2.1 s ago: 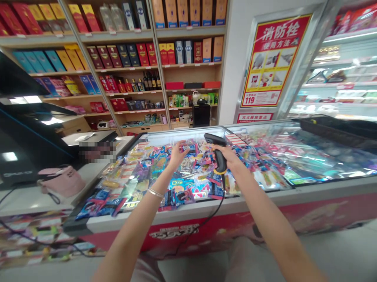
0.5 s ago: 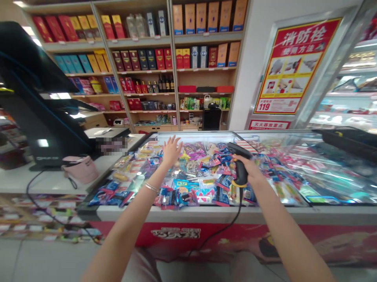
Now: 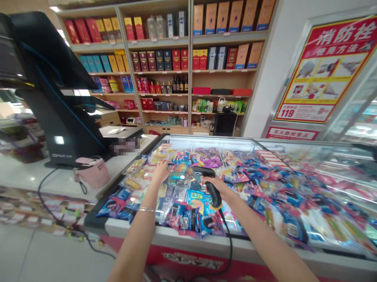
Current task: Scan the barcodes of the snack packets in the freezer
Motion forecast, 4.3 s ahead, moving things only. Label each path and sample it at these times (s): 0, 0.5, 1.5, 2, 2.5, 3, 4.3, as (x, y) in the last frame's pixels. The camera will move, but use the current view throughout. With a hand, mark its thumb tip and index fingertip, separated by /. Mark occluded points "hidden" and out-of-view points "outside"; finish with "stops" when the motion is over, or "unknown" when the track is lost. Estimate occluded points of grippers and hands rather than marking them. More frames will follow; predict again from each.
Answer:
black and yellow barcode scanner: (210, 183) (210, 186) (211, 185) (211, 185) (239, 183) (310, 206) (235, 170)
blue and pink snack packet: (170, 167) (173, 168) (184, 171) (184, 171) (196, 164) (257, 184) hidden
left hand: (171, 166)/(171, 162) (176, 170)/(174, 164) (185, 174)/(189, 165) (187, 174)/(188, 166) (200, 168)/(200, 159) (263, 192)/(263, 179) (183, 154)/(182, 150)
right hand: (201, 179)/(202, 180) (201, 182)/(202, 184) (203, 185)/(204, 184) (203, 184)/(204, 184) (228, 177)/(229, 177) (297, 196)/(299, 199) (225, 165)/(227, 169)

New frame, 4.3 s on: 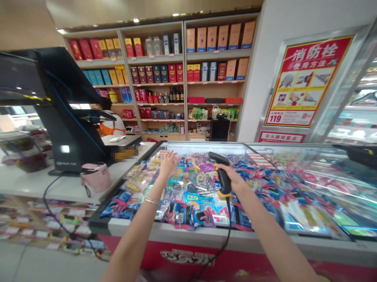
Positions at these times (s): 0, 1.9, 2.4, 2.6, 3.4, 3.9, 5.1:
black and yellow barcode scanner: (222, 169) (199, 184) stops
left hand: (178, 158)/(177, 154) (179, 166)/(181, 167) (180, 169)/(181, 163) (180, 168)/(183, 166) (180, 168)/(183, 169) (183, 170)/(184, 169) (183, 170)/(182, 168)
right hand: (214, 165)/(216, 168) (192, 182)/(192, 184) stops

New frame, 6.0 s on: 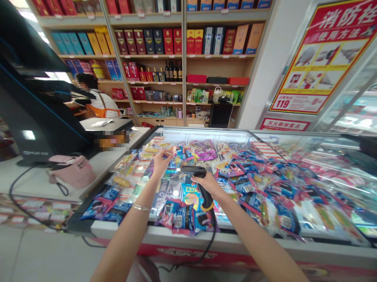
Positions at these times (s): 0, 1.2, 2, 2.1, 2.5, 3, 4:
black and yellow barcode scanner: (200, 180) (200, 180) (200, 180) (200, 180) (201, 180) (203, 178) (224, 173)
left hand: (174, 154)/(173, 153) (180, 159)/(179, 157) (181, 165)/(181, 160) (182, 162)/(181, 159) (179, 154)/(183, 154) (182, 156)/(184, 155) unknown
right hand: (192, 178)/(192, 179) (192, 178)/(192, 180) (191, 178)/(192, 179) (192, 178)/(193, 179) (192, 177)/(193, 179) (195, 173)/(196, 174) (216, 166)/(217, 168)

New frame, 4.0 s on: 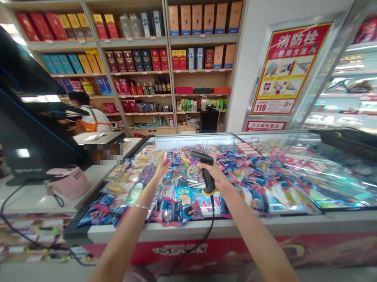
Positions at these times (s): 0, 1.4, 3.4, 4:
black and yellow barcode scanner: (206, 169) (268, 174) (187, 176) (187, 177)
right hand: (199, 164)/(200, 166) (258, 168)/(260, 172) (181, 172)/(181, 174) (180, 175)/(180, 177)

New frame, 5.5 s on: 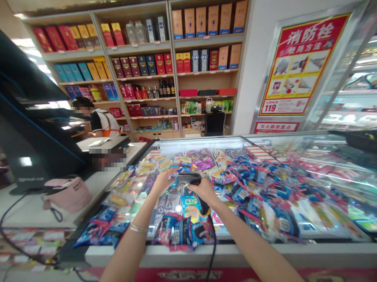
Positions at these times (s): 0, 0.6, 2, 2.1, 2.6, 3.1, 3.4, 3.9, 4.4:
black and yellow barcode scanner: (196, 188) (271, 178) (243, 172) (222, 173) (194, 187) stops
blue and pink snack packet: (174, 174) (219, 163) hidden hidden hidden hidden hidden hidden hidden
left hand: (173, 178)/(179, 168) (217, 160)/(225, 156) (183, 157)/(180, 149) (172, 162)/(169, 154) (167, 170)/(164, 164) (166, 172)/(165, 165) (162, 171)/(164, 167) (161, 172)/(161, 166) (170, 164)/(173, 162)
right hand: (188, 186)/(189, 186) (258, 169)/(259, 170) (234, 166)/(236, 169) (214, 167)/(216, 169) (186, 183)/(187, 185) stops

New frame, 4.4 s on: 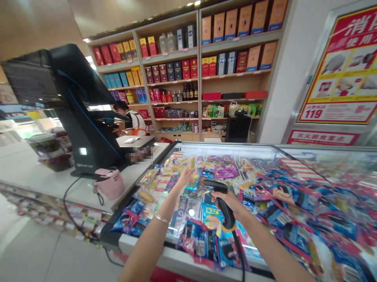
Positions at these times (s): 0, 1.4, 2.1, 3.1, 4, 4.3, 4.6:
black and yellow barcode scanner: (221, 198) (218, 194) (229, 186) outside (339, 215) (246, 193) (226, 199)
clear packet with yellow snack: (191, 165) (192, 168) (194, 165) (262, 192) hidden hidden hidden
left hand: (195, 168)/(197, 165) (197, 170)/(195, 168) (198, 168)/(194, 161) (288, 204)/(279, 188) (235, 179)/(237, 171) (211, 176)/(213, 165) (203, 182)/(206, 173)
right hand: (212, 192)/(213, 195) (210, 192)/(211, 187) (223, 180)/(221, 180) outside/(362, 226) (325, 205)/(320, 201) (236, 186)/(237, 188) (217, 191)/(217, 197)

